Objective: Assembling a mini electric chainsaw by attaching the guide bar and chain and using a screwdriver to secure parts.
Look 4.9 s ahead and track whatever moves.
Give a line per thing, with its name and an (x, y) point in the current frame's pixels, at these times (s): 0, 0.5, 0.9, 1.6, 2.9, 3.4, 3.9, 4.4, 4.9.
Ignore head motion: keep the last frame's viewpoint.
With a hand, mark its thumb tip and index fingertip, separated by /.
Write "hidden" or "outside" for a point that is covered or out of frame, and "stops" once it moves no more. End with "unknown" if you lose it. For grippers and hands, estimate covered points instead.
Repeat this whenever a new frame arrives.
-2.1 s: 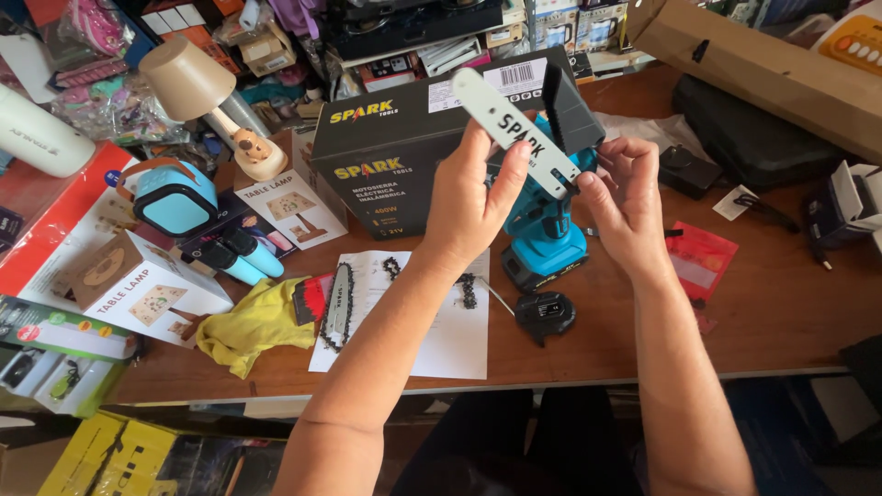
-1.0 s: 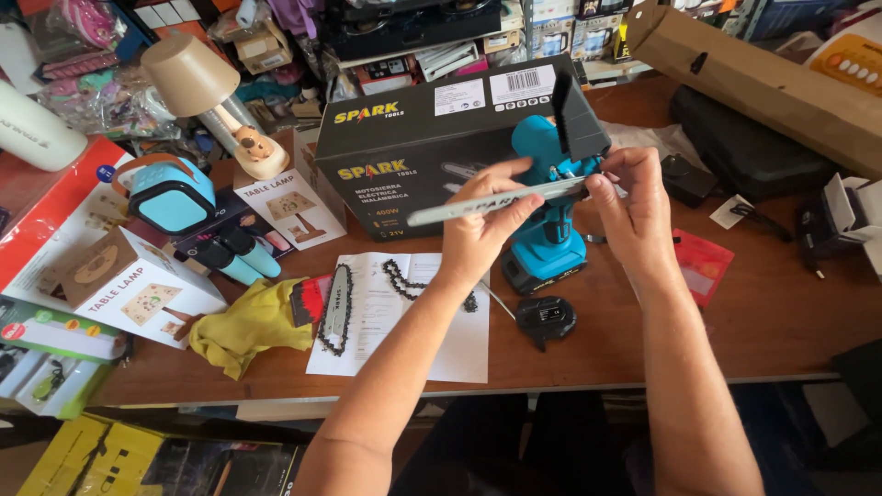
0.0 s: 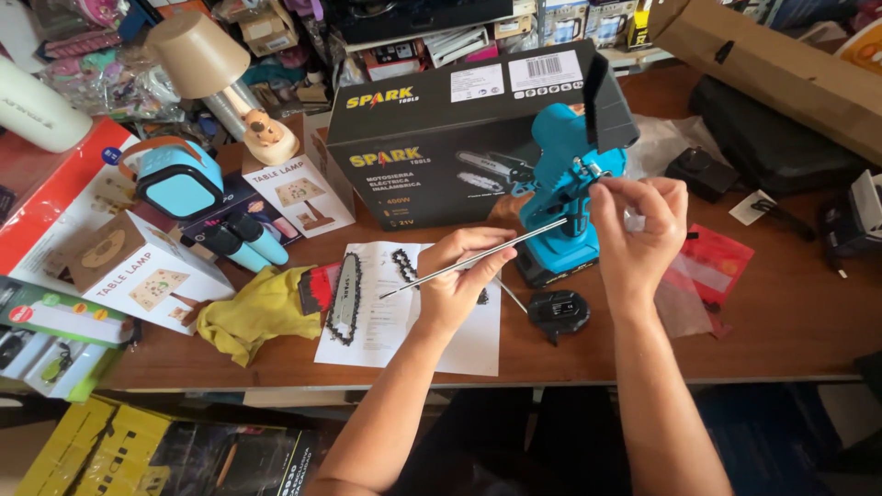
long grey SPARK guide bar: (474, 259) (425, 268) (419, 279) (419, 285) (431, 289) (443, 290) (463, 297) (466, 306) (475, 309)
left hand: (518, 247)/(509, 242) (460, 256)/(451, 251) (451, 269)/(443, 260) (450, 276)/(442, 266) (463, 283)/(457, 276) (474, 291)/(467, 294) (491, 304)/(485, 309) (494, 313)/(484, 327) (489, 316)/(480, 338)
right hand: (596, 186)/(608, 180) (633, 206)/(643, 203) (628, 194)/(637, 196) (638, 177)/(646, 184) (633, 168)/(635, 186) (635, 172)/(639, 188) (616, 238)/(625, 241) (538, 314)/(533, 296) (559, 318)/(549, 303)

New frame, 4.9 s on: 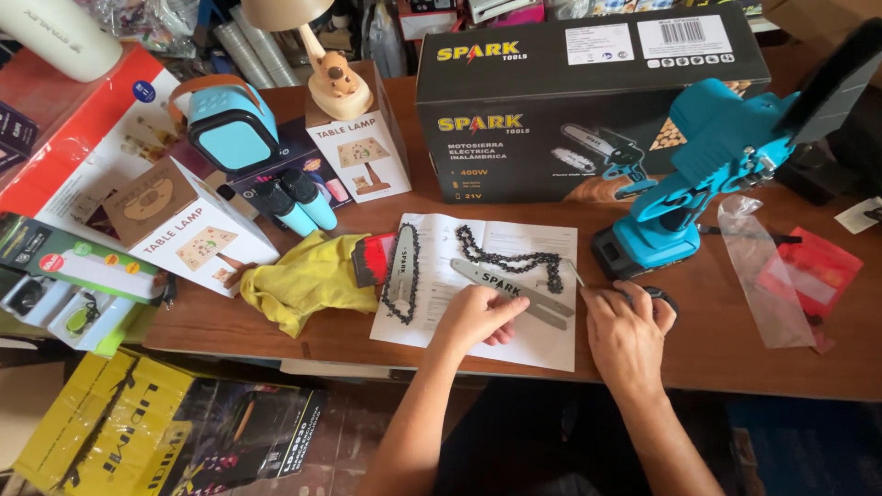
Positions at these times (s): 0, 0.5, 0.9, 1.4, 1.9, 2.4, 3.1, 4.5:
long grey SPARK guide bar: (511, 292) (510, 292) (505, 291) (514, 288) (510, 266) (464, 221) (454, 210) (454, 210)
loose black saw chain: (510, 260) (510, 260) (510, 260) (500, 253) (479, 235) (450, 206) stops
thin metal screwdriver: (577, 276) (573, 292) (568, 287) (556, 324) (537, 340) (540, 326) (565, 336) (585, 337)
left hand: (527, 301)/(513, 322) (533, 293)/(523, 298) (533, 304)/(526, 296) (522, 305)/(539, 271) (523, 277)/(531, 256) (478, 241)/(472, 216) (534, 369)/(536, 354) (544, 377)/(536, 355)
right hand: (594, 308)/(585, 292) (598, 302)/(595, 273) (590, 304)/(583, 281) (574, 318)/(570, 308) (529, 368)/(525, 338) (529, 363)/(527, 336) (571, 364)/(553, 350) (580, 371)/(570, 358)

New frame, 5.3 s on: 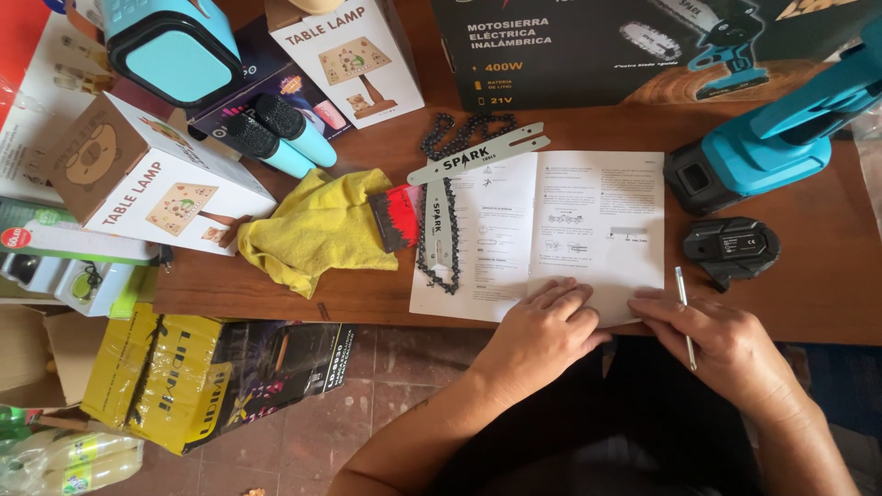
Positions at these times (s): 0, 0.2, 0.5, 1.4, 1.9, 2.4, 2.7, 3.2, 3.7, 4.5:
thin metal screwdriver: (685, 317) (686, 314) (675, 311) (660, 332) (652, 328) (657, 328) (658, 327) stops
left hand: (601, 336)/(589, 320) (604, 331)/(595, 320) (610, 329)/(598, 318) (516, 281)/(520, 272) (423, 300)/(401, 328) (423, 300)/(408, 324) (422, 298)/(416, 318) (424, 297)/(404, 322) stops
right hand: (653, 325)/(638, 301) (652, 319)/(641, 299) (645, 320)/(631, 300) (650, 333)/(617, 321) (629, 331)/(611, 317) (626, 328)/(613, 315) (626, 328)/(615, 315) (631, 325)/(616, 310) stops

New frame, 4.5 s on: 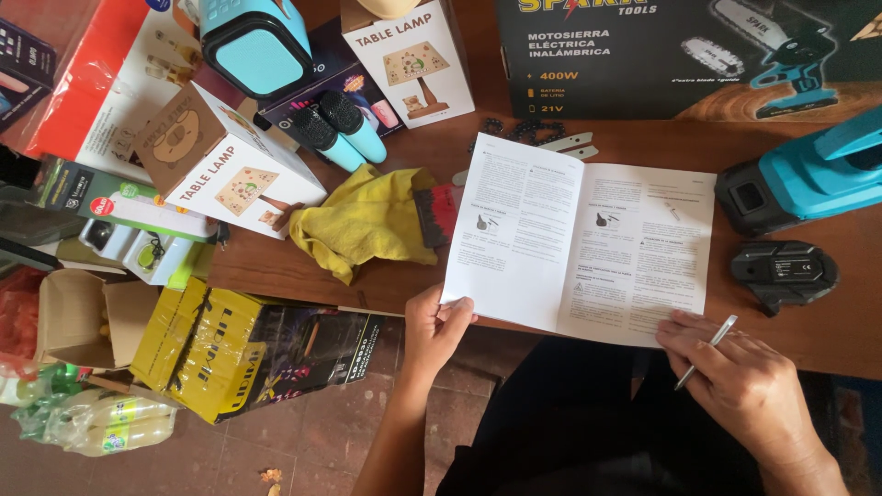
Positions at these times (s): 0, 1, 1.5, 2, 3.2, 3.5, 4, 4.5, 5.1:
thin metal screwdriver: (706, 351) (707, 352) (710, 355) (704, 339) (713, 341) (711, 334) (659, 337) (672, 341) (676, 340)
white instruction manual: (575, 244) (575, 244) (573, 245) (575, 245) (581, 250) (579, 248) (577, 251) (581, 263) (585, 263)
left hand: (468, 301)/(449, 324) (467, 303)/(444, 325) (468, 303)/(452, 323) (507, 318)/(483, 287) (584, 325)/(581, 321) (616, 342)/(599, 329) (499, 295)/(472, 279) (469, 291)/(460, 269) (466, 285)/(463, 271)
right hand: (675, 347)/(661, 334) (676, 350)/(662, 332) (705, 360)/(663, 338) (678, 359)/(669, 339) (655, 339)/(661, 303) (671, 332)/(659, 324) (612, 362)/(651, 344) (617, 370)/(654, 342) (618, 367)/(661, 347)

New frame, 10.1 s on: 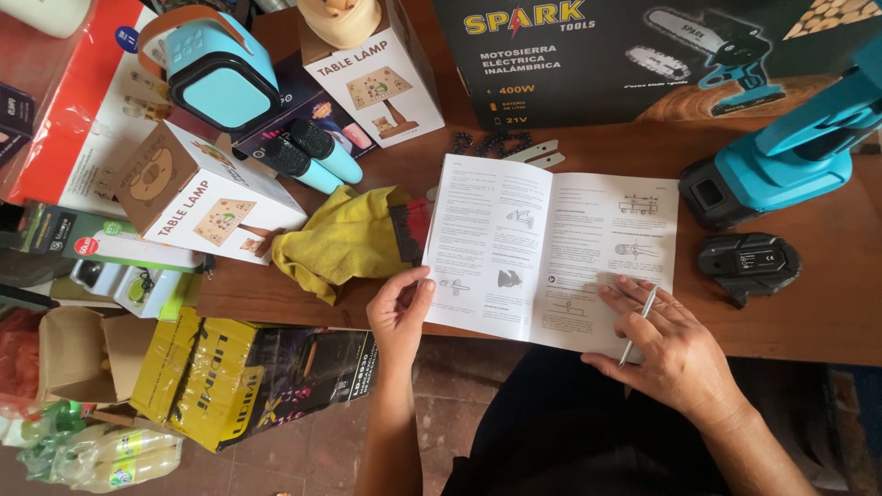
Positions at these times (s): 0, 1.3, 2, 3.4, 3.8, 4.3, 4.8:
thin metal screwdriver: (639, 325) (640, 324) (641, 324) outside outside outside outside
white instruction manual: (544, 256) (545, 257) (546, 257) (646, 328) (700, 318) stops
left hand: (430, 285)/(426, 272) (430, 285)/(427, 272) (430, 285)/(426, 272) (765, 294)/(769, 257) outside outside outside
right hand: (586, 358)/(626, 337) (586, 357)/(627, 336) (587, 358)/(628, 337) outside outside outside outside

